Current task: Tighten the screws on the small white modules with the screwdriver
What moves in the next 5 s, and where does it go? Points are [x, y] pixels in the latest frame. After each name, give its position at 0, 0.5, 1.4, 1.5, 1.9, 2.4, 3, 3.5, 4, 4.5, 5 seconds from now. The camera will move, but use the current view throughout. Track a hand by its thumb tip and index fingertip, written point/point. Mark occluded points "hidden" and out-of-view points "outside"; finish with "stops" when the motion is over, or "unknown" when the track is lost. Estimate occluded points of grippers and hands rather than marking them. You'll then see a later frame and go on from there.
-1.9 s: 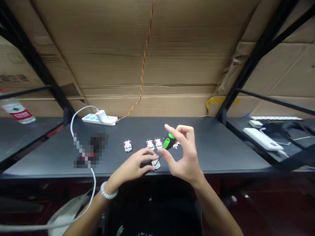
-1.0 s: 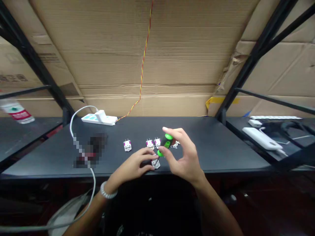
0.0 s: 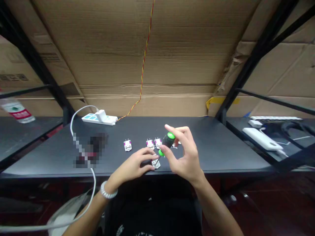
green and black screwdriver: [167, 143] [166, 141] [166, 142] [167, 142] [167, 142] [169, 143] [179, 136] [184, 133] [198, 129] [199, 129] [203, 129]
left hand: [154, 167]/[160, 159] [154, 167]/[160, 159] [154, 167]/[160, 159] [154, 167]/[160, 159] [155, 167]/[160, 159] [154, 167]/[160, 162] [156, 168]/[156, 169] [162, 171]/[168, 162] [164, 167]/[169, 160] [167, 168]/[168, 163] [180, 167]/[179, 162]
right hand: [164, 145]/[165, 125] [168, 144]/[166, 124] [166, 144]/[166, 124] [166, 145]/[167, 124] [168, 144]/[167, 123] [171, 146]/[170, 122] [181, 138]/[182, 116] [186, 135]/[187, 114] [200, 131]/[204, 110] [201, 131]/[205, 110] [203, 130]/[208, 110]

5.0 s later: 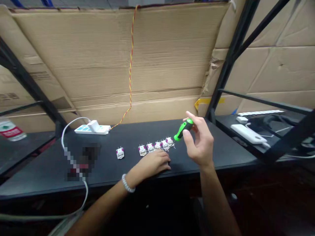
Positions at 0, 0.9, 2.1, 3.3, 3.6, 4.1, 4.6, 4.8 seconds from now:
green and black screwdriver: [183, 130] [192, 127] [158, 141] [153, 147] [153, 148] [150, 145] [152, 146] [154, 147]
small white and purple module: [120, 153] hidden [147, 167] stops
left hand: [172, 169]/[171, 165] [136, 148]/[139, 143] [152, 175]/[152, 162] [152, 174]/[152, 162] [152, 174]/[152, 162] [152, 173]/[152, 162] [150, 172]/[151, 162] [149, 172]/[151, 162]
right hand: [184, 132]/[185, 113] [193, 129]/[199, 110] [157, 140]/[156, 126] [156, 147]/[150, 134] [154, 144]/[149, 135] [154, 144]/[146, 130] [155, 144]/[148, 129] [149, 145]/[149, 135]

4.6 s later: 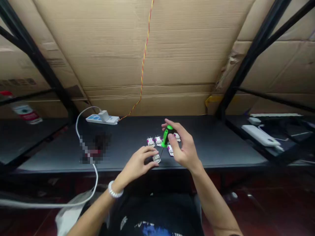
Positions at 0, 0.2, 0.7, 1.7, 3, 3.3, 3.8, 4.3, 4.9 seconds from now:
right hand: [169, 135]/[163, 121] [163, 136]/[164, 126] [162, 137]/[162, 126] [172, 135]/[164, 124] [167, 137]/[163, 125] [168, 136]/[164, 123] [168, 137]/[164, 124] [163, 139]/[164, 127] [170, 137]/[163, 124]

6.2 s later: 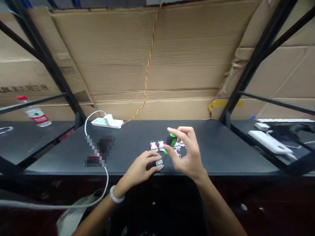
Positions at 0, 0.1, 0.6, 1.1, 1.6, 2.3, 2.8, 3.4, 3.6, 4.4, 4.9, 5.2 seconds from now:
green and black screwdriver: [170, 143] [170, 143] [171, 142] [171, 142] [171, 141] [169, 143] [173, 141] [180, 138] [183, 137] [204, 137] [207, 137] [206, 138]
left hand: [161, 168]/[163, 159] [161, 168]/[163, 159] [161, 168]/[163, 159] [160, 168]/[163, 159] [160, 168]/[163, 159] [160, 168]/[164, 161] [159, 167]/[162, 167] [158, 164]/[157, 167] [158, 164]/[156, 166] [164, 153]/[162, 155] [171, 154]/[165, 156] [172, 154]/[167, 156]
right hand: [168, 144]/[168, 129] [169, 144]/[167, 129] [176, 143]/[167, 128] [170, 142]/[169, 127] [173, 142]/[168, 126] [168, 145]/[167, 130] [174, 143]/[176, 122] [181, 140]/[185, 118] [183, 140]/[188, 117] [204, 137]/[215, 112] [207, 139]/[214, 115] [206, 139]/[214, 116]

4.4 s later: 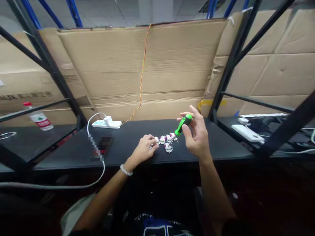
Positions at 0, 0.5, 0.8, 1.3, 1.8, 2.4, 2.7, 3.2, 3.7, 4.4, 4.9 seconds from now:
green and black screwdriver: [183, 125] [185, 125] [184, 126] [185, 126] [163, 133] [160, 134] stops
left hand: [158, 146]/[157, 148] [164, 147]/[160, 149] [166, 147]/[161, 149] [154, 148]/[156, 147] [153, 157]/[157, 151] stops
right hand: [183, 126]/[189, 107] [185, 126]/[188, 109] [184, 127]/[188, 109] [184, 126]/[189, 109] [159, 133]/[162, 123] [157, 134]/[159, 124] [157, 135]/[159, 125] [158, 135]/[158, 123] stops

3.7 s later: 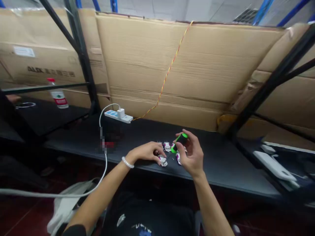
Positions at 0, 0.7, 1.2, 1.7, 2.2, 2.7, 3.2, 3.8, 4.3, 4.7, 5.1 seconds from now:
right hand: [177, 144]/[181, 131] [175, 143]/[180, 132] [178, 144]/[179, 130] [173, 144]/[176, 133] [178, 144]/[176, 132] [183, 142]/[178, 130] [177, 142]/[179, 132] [178, 144]/[177, 130] [176, 143]/[178, 131] [180, 143]/[178, 130] [182, 144]/[179, 127]

